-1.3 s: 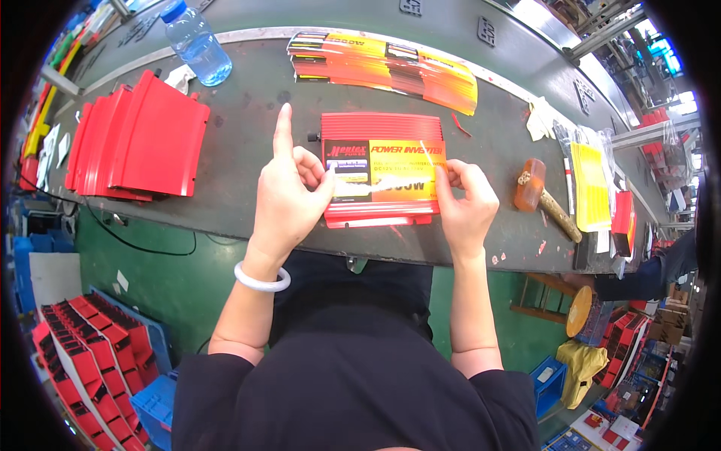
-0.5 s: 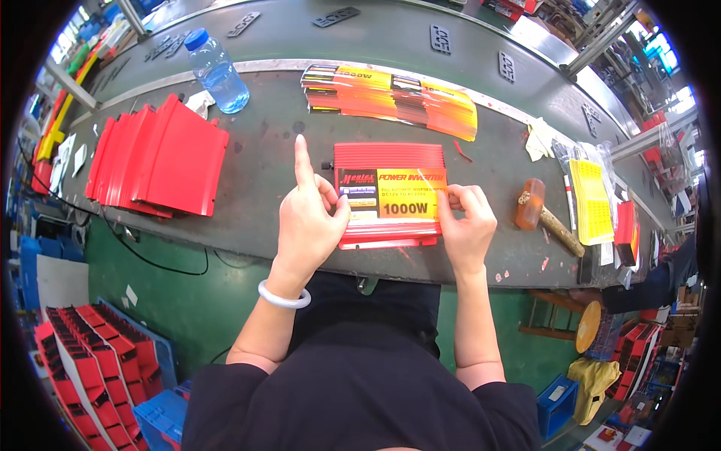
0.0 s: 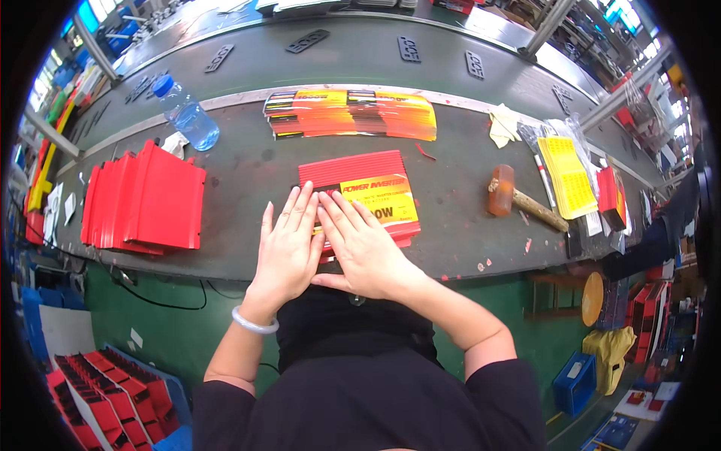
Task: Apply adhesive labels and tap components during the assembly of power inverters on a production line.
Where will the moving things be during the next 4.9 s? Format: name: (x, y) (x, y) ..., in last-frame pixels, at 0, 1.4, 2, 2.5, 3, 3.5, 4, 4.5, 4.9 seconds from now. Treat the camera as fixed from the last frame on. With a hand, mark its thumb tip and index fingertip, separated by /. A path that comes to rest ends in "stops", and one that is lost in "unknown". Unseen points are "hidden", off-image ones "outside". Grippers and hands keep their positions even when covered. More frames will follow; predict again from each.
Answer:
yellow and black 1000W label: (366, 205) (356, 205) (356, 205) (358, 207) (360, 202) (358, 222) (357, 223) (356, 216) (363, 224)
left hand: (320, 235)/(314, 196) (298, 227)/(274, 202) (317, 217)/(292, 190) (325, 198)/(301, 184) (304, 197)/(303, 193) (326, 226)/(303, 192) (324, 226)/(302, 193) (321, 216)/(303, 185) (331, 212)/(328, 178)
right hand: (316, 276)/(324, 208) (393, 209)/(415, 165) (364, 204)/(386, 156) (380, 199)/(410, 157) (417, 172)/(407, 174) (381, 211)/(410, 176) (391, 204)/(411, 176) (396, 218)/(413, 170) (425, 208)/(424, 179)

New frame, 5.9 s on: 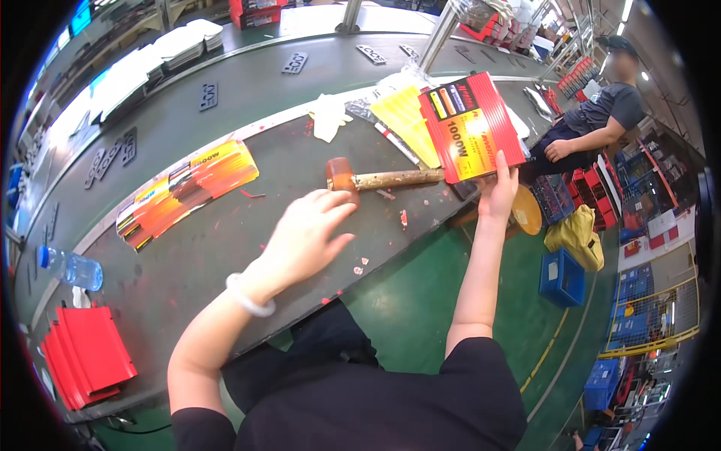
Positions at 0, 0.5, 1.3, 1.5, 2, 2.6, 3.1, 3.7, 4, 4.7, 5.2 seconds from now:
red power inverter: (471, 127) (400, 108) (432, 102) (457, 122) (416, 155) stops
yellow and black 1000W label: (461, 131) (382, 120) (412, 113) (440, 130) (397, 170) stops
orange mallet with wooden handle: (373, 180) (373, 180) (374, 182) (365, 194) (315, 168) (297, 178) stops
red power inverter: (97, 350) (97, 350) (97, 350) (97, 350) (97, 350) (97, 350) (95, 360) (91, 346) (100, 332) (253, 255) (241, 274)
red power inverter: (66, 363) (66, 363) (66, 363) (66, 363) (66, 363) (66, 363) (66, 363) (77, 370) (81, 365) (84, 363) (99, 358)
left hand: (342, 239)/(347, 208) (330, 263)/(335, 229) (366, 187)/(364, 180) (347, 186)/(348, 186) (320, 182)/(334, 162) (109, 400)/(101, 410) (128, 405)/(119, 403) (112, 393)/(99, 392) (104, 379)/(88, 386) (102, 373)/(80, 388) (102, 390)/(102, 385)
right hand: (500, 154)/(504, 147) (414, 127)/(432, 117) (455, 127)/(471, 117) (484, 151)/(495, 141) (432, 177)/(454, 157) (399, 176)/(409, 160) (95, 366)/(99, 350) (90, 334)/(96, 328) (106, 301)/(109, 301) (295, 170)/(289, 180) (275, 157)/(282, 167)

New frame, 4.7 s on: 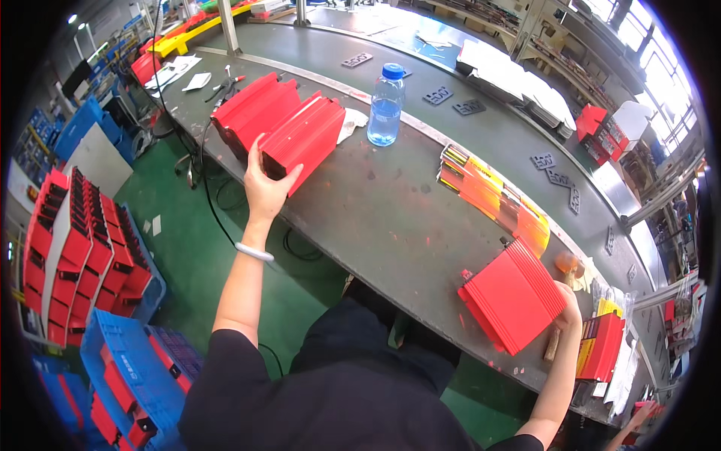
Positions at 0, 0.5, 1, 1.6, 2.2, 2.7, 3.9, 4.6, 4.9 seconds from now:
red power inverter: (302, 140) (310, 159) (357, 207) (366, 217) stops
yellow and black 1000W label: hidden hidden (470, 168) (474, 170) (507, 196) (514, 211) (545, 206) (579, 217) (541, 233)
label backing sheet with labels: hidden hidden (496, 187) (499, 187) (530, 208) (531, 224) (516, 197) (501, 219) (501, 219)
left hand: (300, 166)/(262, 134) (275, 166)/(273, 163) (334, 242)/(353, 245) (433, 166)/(434, 173) (477, 196)/(477, 196) (486, 207)/(488, 211) (490, 192)/(489, 195) (520, 202)/(521, 195) (520, 210)/(528, 204)
right hand: (552, 282)/(542, 281) (556, 263)/(548, 270) (488, 189)/(496, 175) (500, 196)/(499, 192) (538, 219)/(539, 211) (536, 237)/(545, 216) (560, 222)/(555, 213) (584, 242)/(584, 235) (533, 260)/(549, 249)

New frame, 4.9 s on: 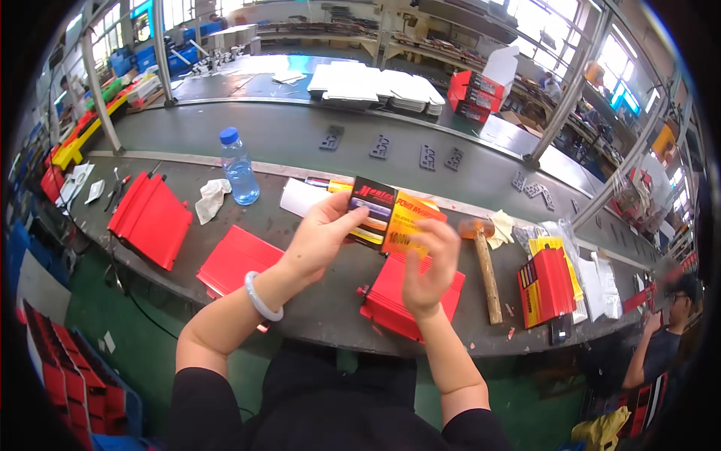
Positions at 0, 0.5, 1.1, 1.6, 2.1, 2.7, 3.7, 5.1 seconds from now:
yellow and black 1000W label: (395, 219) (390, 221) (428, 260) (396, 269) (398, 254) (382, 284) (381, 290) (381, 292)
left hand: (364, 208)/(374, 198) (339, 217)/(352, 203) (389, 238)/(388, 238) (352, 256)/(353, 255) (339, 249)/(340, 239) (337, 283)/(326, 241) (339, 288)/(330, 246) unknown
right hand: (404, 246)/(411, 229) (421, 240)/(417, 231) (461, 287)/(463, 288) (433, 284)/(433, 288) (451, 267)/(458, 261) (433, 297)/(438, 290) (431, 301)/(435, 296) (426, 303)/(430, 297)

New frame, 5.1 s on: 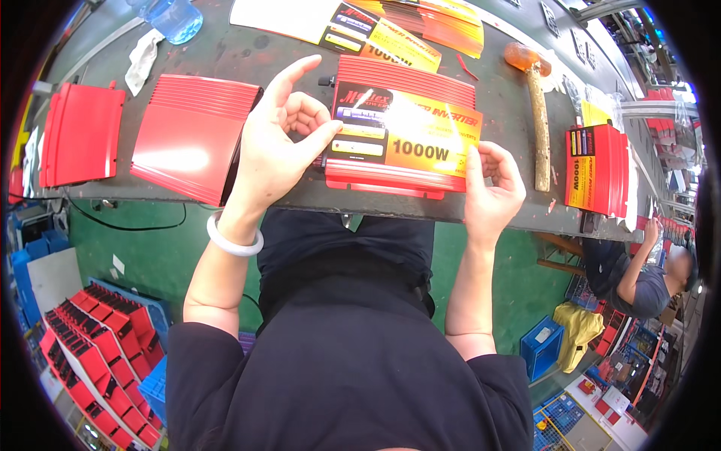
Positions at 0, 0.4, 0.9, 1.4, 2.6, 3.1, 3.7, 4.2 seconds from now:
right hand: (469, 153)/(476, 145) (467, 155)/(476, 145) (464, 154)/(474, 146) (466, 152)/(476, 148) (441, 168)/(456, 127) (413, 173)/(432, 123) (424, 175)/(461, 123) (459, 141)/(495, 120)

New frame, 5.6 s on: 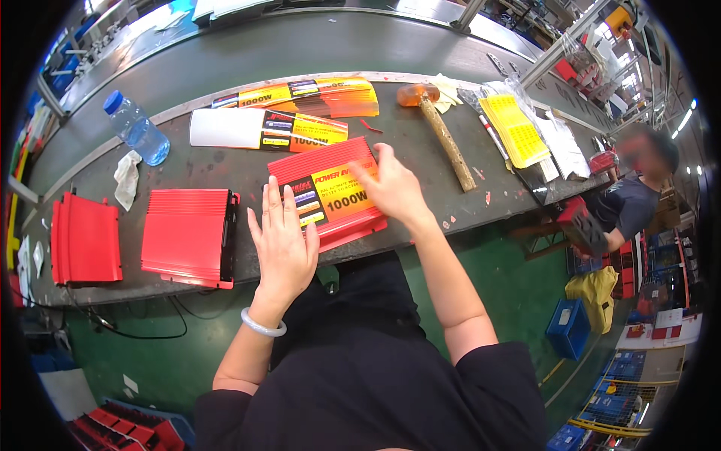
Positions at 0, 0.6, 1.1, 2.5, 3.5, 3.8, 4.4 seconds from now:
red power inverter: (328, 194) (330, 196) (326, 200) (558, 154) (557, 137) (541, 142) (541, 142)
red power inverter: (189, 236) (189, 236) (189, 236) (189, 236) (189, 236) (190, 239) (257, 222)
yellow and black 1000W label: (331, 194) (334, 192) (329, 195) (564, 153) (573, 139) (559, 148) (559, 148)
right hand: (355, 164)/(376, 153) (369, 168)/(378, 149) (378, 220)/(380, 185) (574, 181)/(566, 172) (576, 121)/(571, 118) (485, 106)/(473, 101) (305, 206)/(303, 188)

